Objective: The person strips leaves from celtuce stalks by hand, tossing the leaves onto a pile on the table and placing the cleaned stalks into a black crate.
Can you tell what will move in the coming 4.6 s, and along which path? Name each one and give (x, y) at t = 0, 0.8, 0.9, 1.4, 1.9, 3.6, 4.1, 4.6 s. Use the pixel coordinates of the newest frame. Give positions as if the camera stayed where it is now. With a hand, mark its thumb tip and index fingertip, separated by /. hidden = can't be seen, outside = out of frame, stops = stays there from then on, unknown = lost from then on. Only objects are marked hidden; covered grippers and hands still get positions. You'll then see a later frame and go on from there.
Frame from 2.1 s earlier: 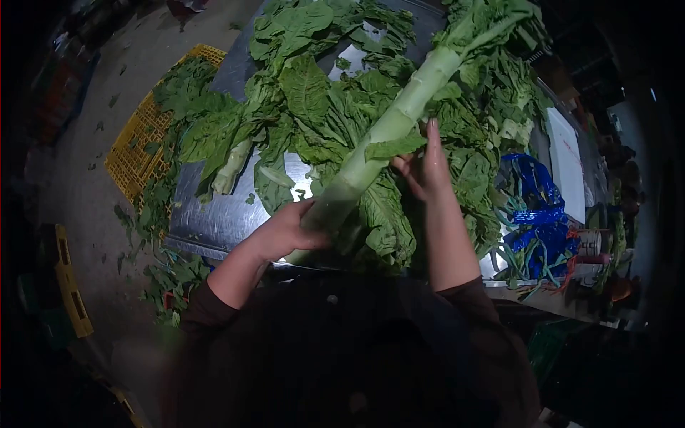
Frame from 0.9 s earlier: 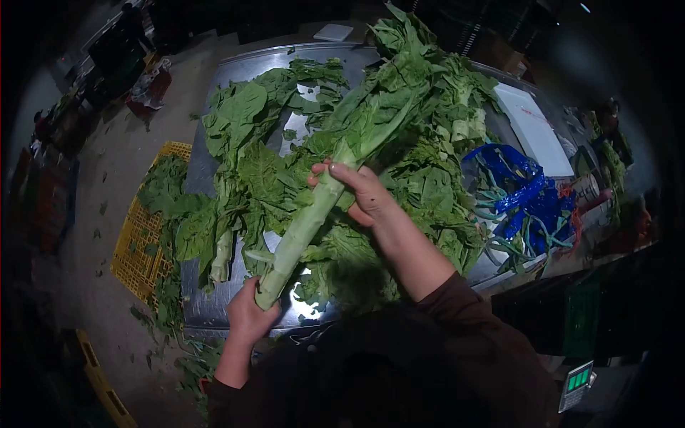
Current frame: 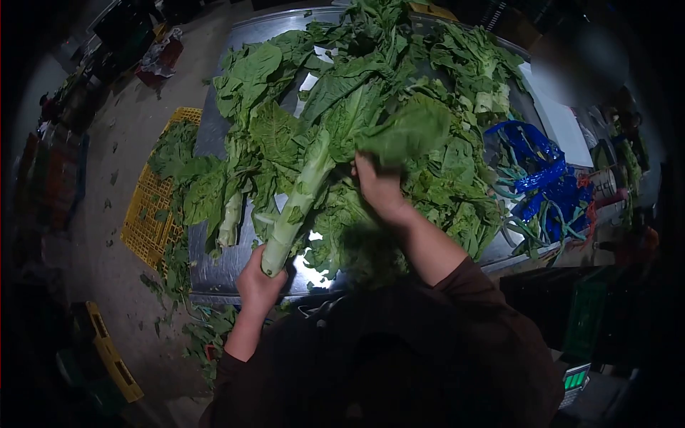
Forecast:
long leafy celtuce stalk: (321, 158) (316, 180) (312, 183) (321, 194) (319, 203) (325, 151) (287, 105) (321, 122)
left hand: (282, 269)/(267, 245) (258, 256)/(246, 237) (254, 259)/(242, 240) (256, 264)/(249, 244) (263, 284)/(256, 260) (271, 247)/(260, 226) (253, 233)/(236, 211) (276, 259)/(270, 237)
right hand: (347, 159)/(353, 150) (390, 137)/(382, 114) (388, 154)/(380, 138) (368, 154)/(394, 132) (340, 150)/(367, 121) (289, 221)/(290, 214) (310, 112)/(344, 75) (319, 180)/(334, 164)

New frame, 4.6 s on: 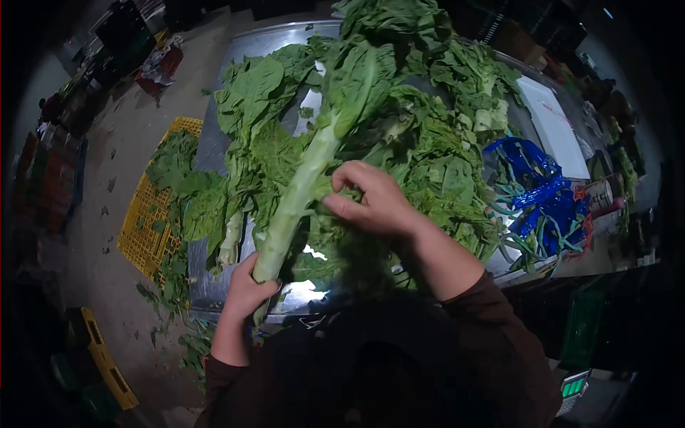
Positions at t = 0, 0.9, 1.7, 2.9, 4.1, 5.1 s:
long leafy celtuce stalk: (324, 144) (288, 195) (301, 213) (307, 213) (420, 343) (476, 388)
left hand: (279, 281)/(272, 258) (228, 290)/(216, 275) (209, 297)/(200, 283) (203, 317)/(192, 293) (265, 382)/(288, 349) (413, 382)/(438, 366)
right hand: (325, 207)/(339, 190) (367, 120)/(377, 73) (387, 206)/(375, 191) (438, 110)/(441, 89) (549, 336)/(559, 331) (483, 403)/(481, 398)

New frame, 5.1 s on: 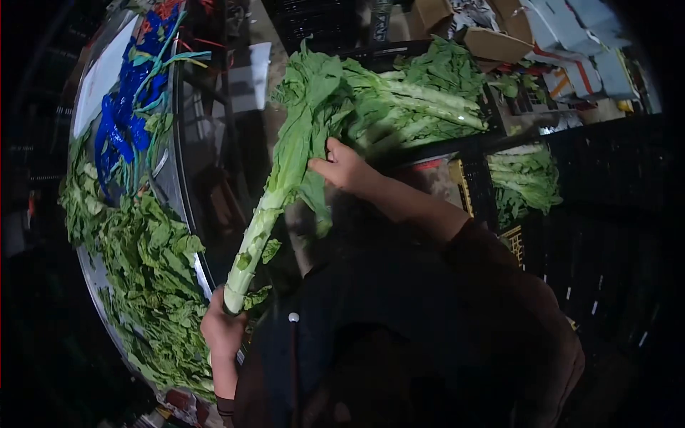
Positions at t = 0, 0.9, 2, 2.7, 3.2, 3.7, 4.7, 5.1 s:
long leafy celtuce stalk: (280, 190) (416, 62) (391, 93) (390, 94) (387, 100) (389, 86) (379, 90) (402, 100)
left hand: (246, 313)/(225, 286) (335, 183)/(325, 150) (356, 163)/(341, 157) (363, 158)/(350, 150) (357, 172)/(350, 164) (359, 185)/(353, 176) (357, 211)/(351, 207) (355, 206)/(349, 204)
right hand: (314, 162)/(319, 155) (370, 119)/(358, 100) (437, 119)/(425, 99) (422, 124)/(414, 106) (419, 124)/(413, 111) (362, 113)/(343, 105) (359, 120)/(344, 109) (406, 130)/(402, 108)

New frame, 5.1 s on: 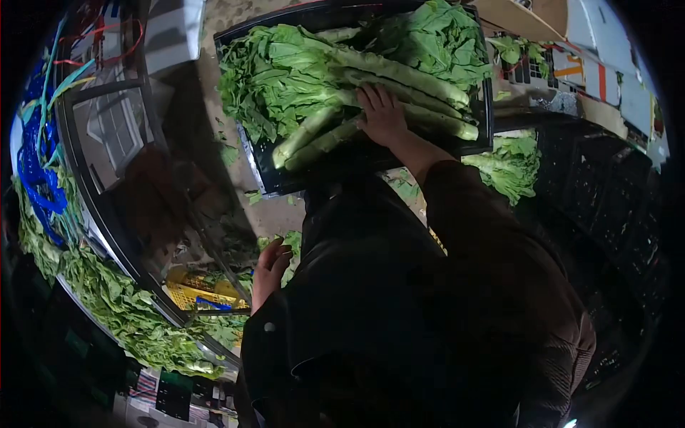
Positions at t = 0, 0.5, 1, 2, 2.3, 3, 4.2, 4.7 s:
left hand: (283, 255)/(279, 240) (272, 248)/(266, 233) (276, 272)/(267, 259) (213, 377)/(209, 381) (206, 370)/(201, 377) (187, 389)/(184, 381) (203, 386)/(198, 375) (203, 383)/(199, 377)
right hand: (361, 120)/(360, 91) (353, 138)/(349, 116) (337, 162)/(332, 148) (191, 363)/(182, 369) (196, 375)/(194, 380) (166, 381)/(163, 370) (165, 379)/(165, 364) (175, 374)/(170, 371)

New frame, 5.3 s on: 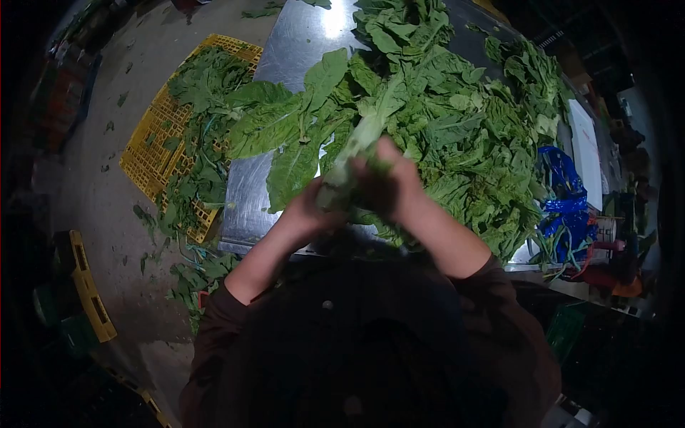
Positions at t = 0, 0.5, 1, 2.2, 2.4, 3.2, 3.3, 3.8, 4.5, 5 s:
thick celtuce stalk with spreading leaves: (377, 116) (387, 116) (403, 121) (414, 137) (431, 135) (430, 132) (428, 136) (429, 135) (438, 130) (413, 141)
left hand: (347, 217)/(330, 178) (345, 198)/(365, 196) (361, 229)/(349, 184) (331, 216)/(341, 178) (336, 214)/(350, 178) (335, 215)/(343, 177) (334, 215)/(343, 177) (328, 204)/(348, 180) (329, 209)/(350, 182) (334, 208)/(349, 172)
right hand: (362, 160)/(365, 165) (394, 108)/(407, 103) (406, 99)/(438, 98) (425, 111)/(448, 96) (444, 105)/(467, 101) (403, 117)/(418, 100) (398, 121)/(412, 102) (403, 87)/(440, 61) (374, 109)/(377, 99) (378, 123)/(391, 90)

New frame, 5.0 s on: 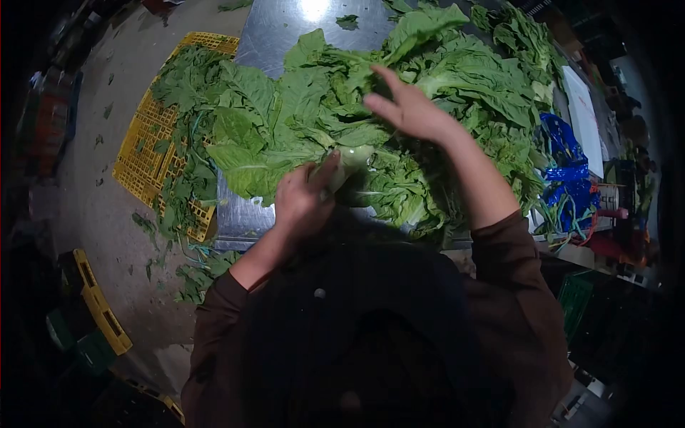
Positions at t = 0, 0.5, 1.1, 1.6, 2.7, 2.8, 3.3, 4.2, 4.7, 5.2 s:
thick celtuce stalk with spreading leaves: (401, 116) (410, 95) (431, 63) (398, 53) (383, 11) (370, 14) (392, 60) (400, 94) stops
left hand: (327, 194)/(337, 155) (332, 193)/(329, 158) (315, 209)/(329, 161) (360, 203)/(340, 157) (332, 176)/(317, 143) (320, 178)/(304, 144) (320, 203)/(302, 169) (314, 207)/(307, 179) stops
right hand: (362, 100)/(374, 64) (357, 102)/(346, 112) (437, 51)/(408, 62) (440, 34)/(398, 36) (375, 78)/(354, 89) (373, 115)/(380, 116) (461, 52)/(450, 63) (409, 71)/(431, 69) (416, 67)/(439, 62) (449, 48)/(455, 52)

